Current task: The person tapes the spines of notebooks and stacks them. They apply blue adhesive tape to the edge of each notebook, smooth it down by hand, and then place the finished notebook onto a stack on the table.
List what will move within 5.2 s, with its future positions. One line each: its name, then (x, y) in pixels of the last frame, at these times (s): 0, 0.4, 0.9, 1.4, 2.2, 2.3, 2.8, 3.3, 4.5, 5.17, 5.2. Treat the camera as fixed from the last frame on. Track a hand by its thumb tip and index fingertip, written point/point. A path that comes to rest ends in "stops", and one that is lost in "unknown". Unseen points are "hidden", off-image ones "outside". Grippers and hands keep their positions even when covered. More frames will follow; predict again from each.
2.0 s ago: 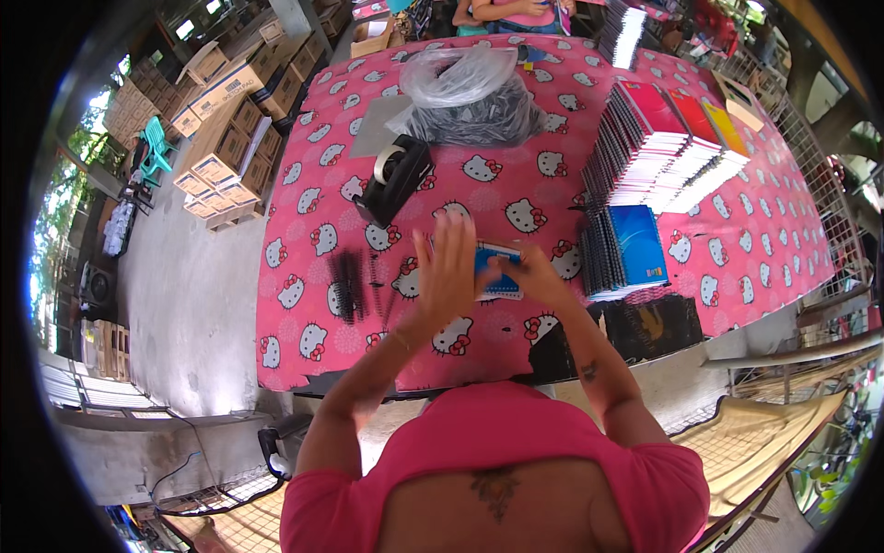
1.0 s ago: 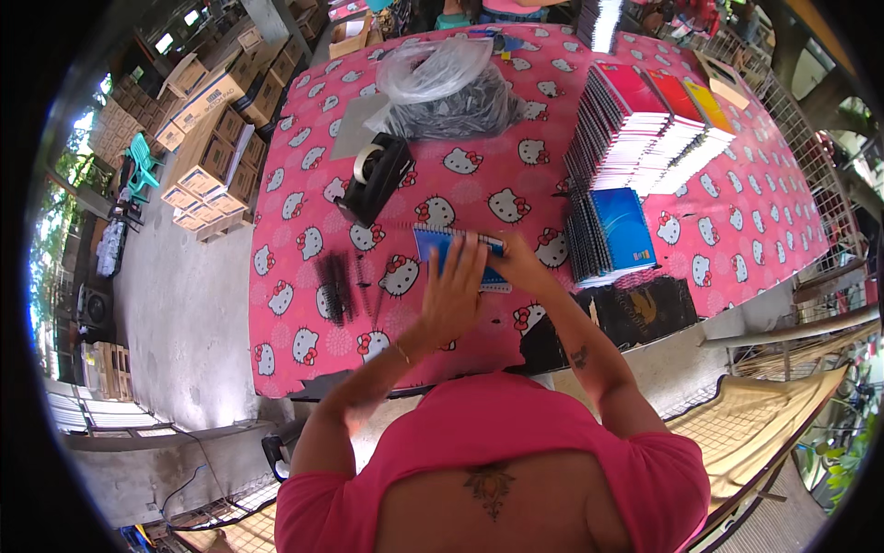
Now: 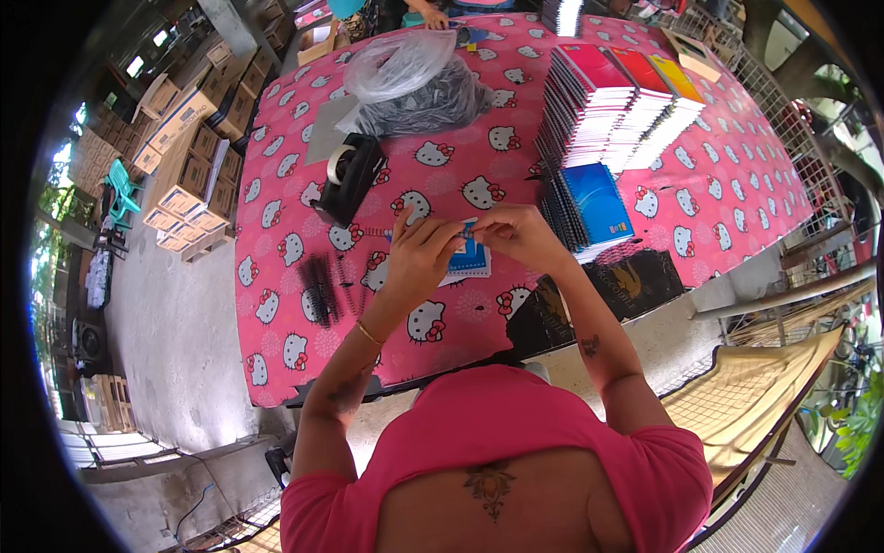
blue notebook: (442, 243) (459, 235) (601, 185) (590, 199) (598, 202) stops
blue notebook: (468, 260) (468, 260) (468, 260) (468, 260) (444, 242) (435, 250) (421, 256) (424, 252) (432, 250) (450, 237) (447, 236)
black spiral coil: (342, 286) (342, 286) (342, 286) (342, 286) (342, 286) (342, 286) (339, 274) (364, 269) (373, 246) (404, 214) (406, 212)
left hand: (459, 243)/(459, 228) (465, 241)/(463, 227) (598, 174)/(603, 149) (559, 220)/(552, 196) (426, 246)/(440, 218) (412, 261)/(414, 229) (368, 270)/(362, 265) (389, 261)/(385, 247) (405, 250)/(395, 226) (451, 259)/(413, 214) (455, 275)/(422, 229)
right hand: (483, 239)/(475, 227) (489, 225)/(494, 207) (609, 194)/(620, 169) (607, 192)/(622, 172) (464, 251)/(469, 217) (456, 251)/(458, 223) (456, 246)/(448, 227) (458, 247)/(449, 236) (454, 251)/(445, 237) (458, 236)/(454, 219) (459, 235)/(455, 218)

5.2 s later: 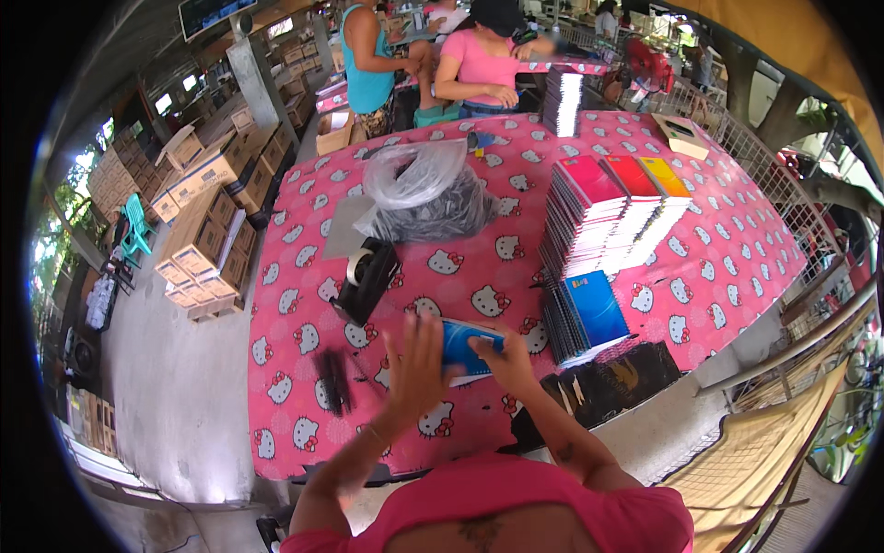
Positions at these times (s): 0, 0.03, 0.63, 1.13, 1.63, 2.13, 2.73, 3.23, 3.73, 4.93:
blue notebook: (464, 347) (460, 346) (449, 353) (449, 354) (448, 354) (446, 354) (454, 354) (566, 290) (597, 305) (597, 305)
blue notebook: (488, 366) (488, 366) (488, 366) (488, 366) (488, 366) (488, 366) (488, 366) (488, 366) (488, 366) (446, 358)
black spiral coil: (421, 322) (423, 321) (416, 330) (426, 332) (434, 334) (428, 342) (442, 346) hidden hidden hidden
left hand: (462, 364)/(428, 321) (466, 377)/(436, 336) (475, 378)/(441, 334) (483, 379)/(457, 334) (487, 392)/(467, 350) (473, 354)/(470, 332) (466, 356)/(463, 341) (545, 308)/(562, 295) (557, 326)/(577, 306) (368, 359)/(356, 348)
right hand: (469, 343)/(465, 327) (470, 342)/(466, 326) (460, 348)/(453, 329) (462, 350)/(453, 334) (465, 356)/(457, 338) (462, 359)/(457, 346) (485, 353)/(483, 346) (595, 328)/(625, 293) (603, 347)/(628, 307) (468, 353)/(464, 339)

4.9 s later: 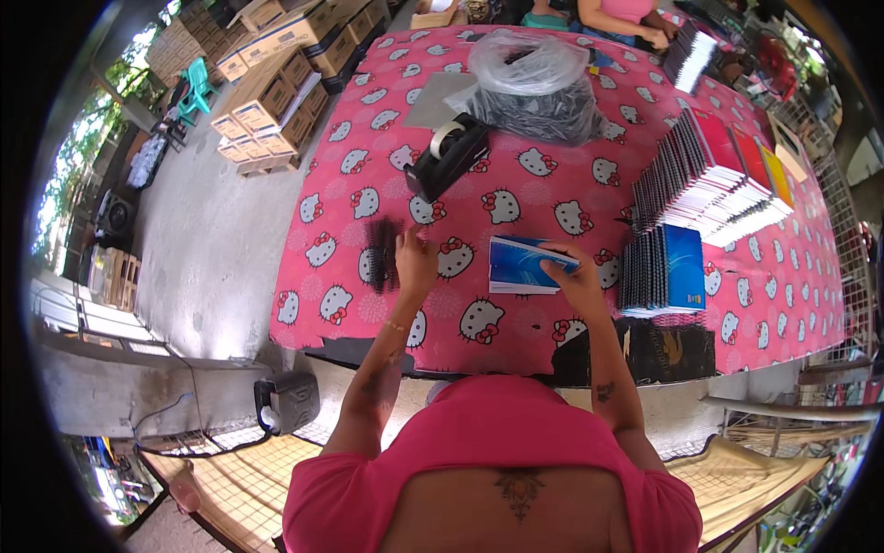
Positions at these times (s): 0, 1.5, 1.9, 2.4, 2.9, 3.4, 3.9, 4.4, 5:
blue notebook: (532, 261) (537, 260) (533, 263) (532, 263) (534, 260) (550, 258) (544, 260) (531, 262) (530, 261)
black spiral coil: (403, 238) (468, 237) (473, 241) (479, 229) (475, 225) (516, 220) (524, 233) (511, 238) (511, 241)
left hand: (430, 240)/(420, 224) (495, 246)/(493, 236) (510, 275)/(502, 239) (514, 251)/(511, 213) (494, 252)/(501, 222) (544, 297)/(526, 238) (550, 290)/(533, 229) (532, 252)/(535, 226) (534, 264)/(543, 236)

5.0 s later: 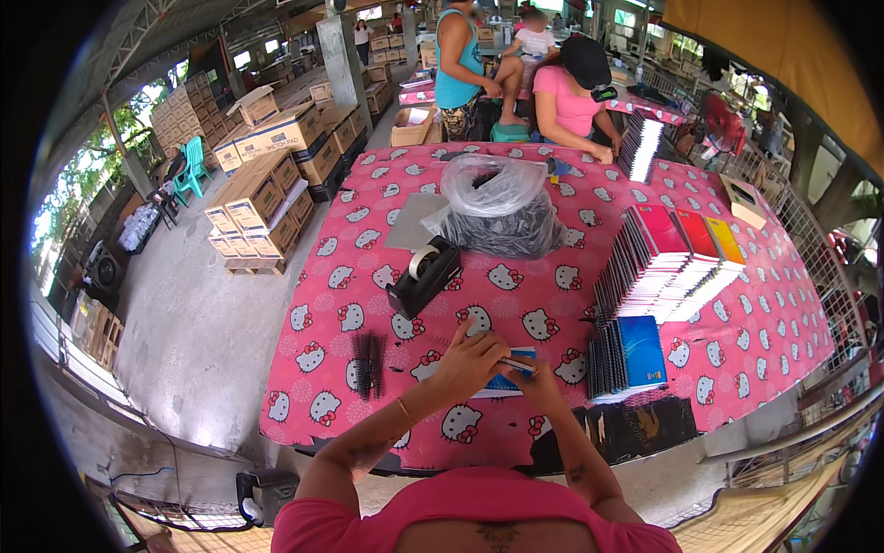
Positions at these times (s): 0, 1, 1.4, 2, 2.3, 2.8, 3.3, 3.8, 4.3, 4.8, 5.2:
blue notebook: (497, 366) (492, 369) (487, 361) (484, 360) (483, 363) (489, 363) (498, 369) (647, 331) (641, 346) stops
left hand: (504, 369)/(510, 344) (507, 381)/(520, 355) (509, 368)/(518, 346) (509, 369)/(517, 345) (508, 367)/(511, 355) (508, 362)/(510, 351) (510, 369)/(507, 357) (649, 320)/(654, 304) (499, 381)/(507, 368) (499, 361)/(503, 351) (484, 358)/(501, 337)
right hand: (504, 371)/(502, 356) (503, 377)/(500, 363) (503, 369)/(499, 354) (500, 369)/(496, 354) (497, 370)/(497, 356) (522, 372)/(523, 354) (523, 362)/(529, 353) (663, 340)/(672, 315) (652, 340)/(665, 315) (538, 374)/(546, 342) (520, 365)/(530, 340)

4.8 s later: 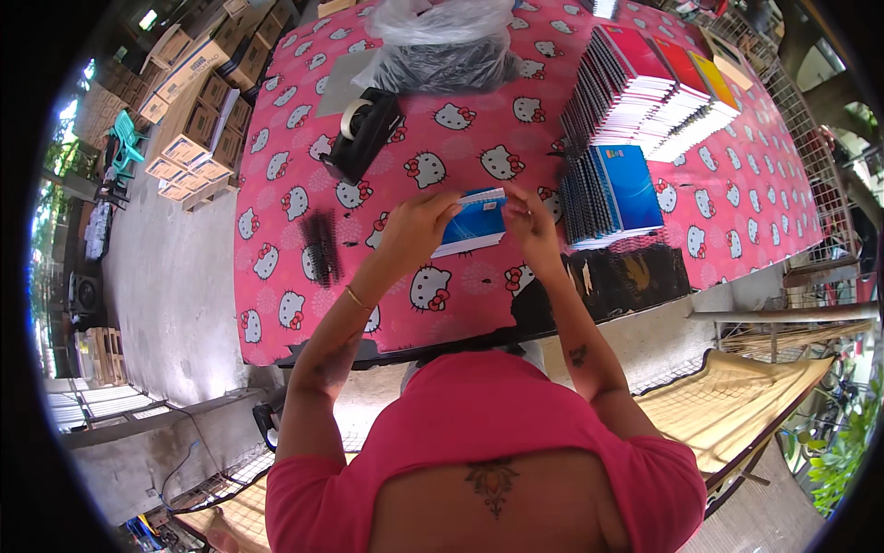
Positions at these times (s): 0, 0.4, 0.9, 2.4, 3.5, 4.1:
bunch of black spiral coils: (320, 247) (320, 247) (316, 240) (352, 227) stops
black spiral coil: hidden hidden hidden (381, 216) (391, 205) (395, 188)
left hand: (454, 211)/(458, 198) (437, 211)/(452, 182) (332, 234)/(305, 223) (400, 210)/(398, 205) (409, 205)/(405, 190) (433, 190)/(427, 167)
right hand: (505, 220)/(508, 182) (481, 212)/(489, 182) (481, 220)/(483, 207) (479, 219)/(471, 202) (475, 218)/(467, 201) (471, 216)/(465, 196)

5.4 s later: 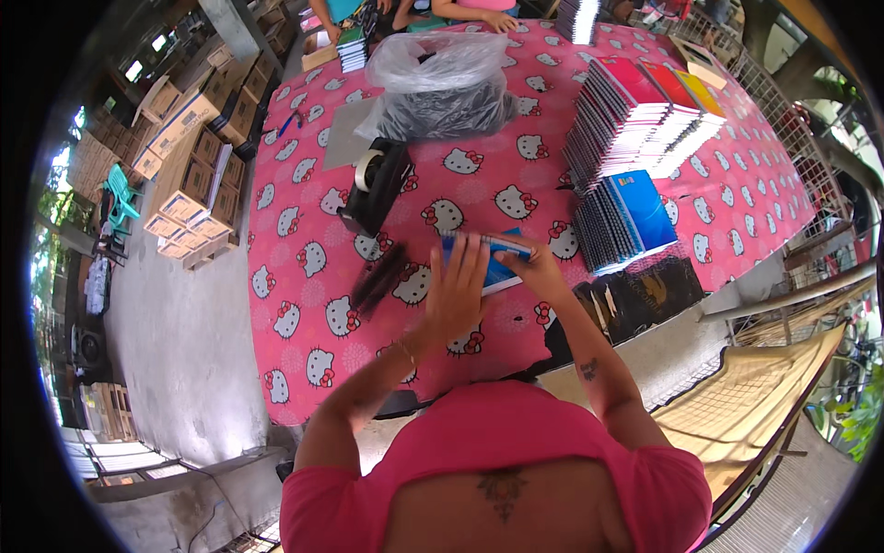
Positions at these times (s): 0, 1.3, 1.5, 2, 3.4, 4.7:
blue notebook: (485, 256) (485, 254) (483, 260) (498, 264) (626, 209) (640, 209)
left hand: (501, 285)/(481, 237) (506, 257)/(506, 231) (512, 257)/(511, 242) (519, 266)/(523, 253) (602, 206)/(567, 193) (404, 265)/(401, 252)
right hand: (498, 257)/(489, 237) (496, 263)/(490, 239) (517, 261)/(513, 241) (529, 260)/(534, 255) (654, 185)/(641, 181) (503, 259)/(495, 244)

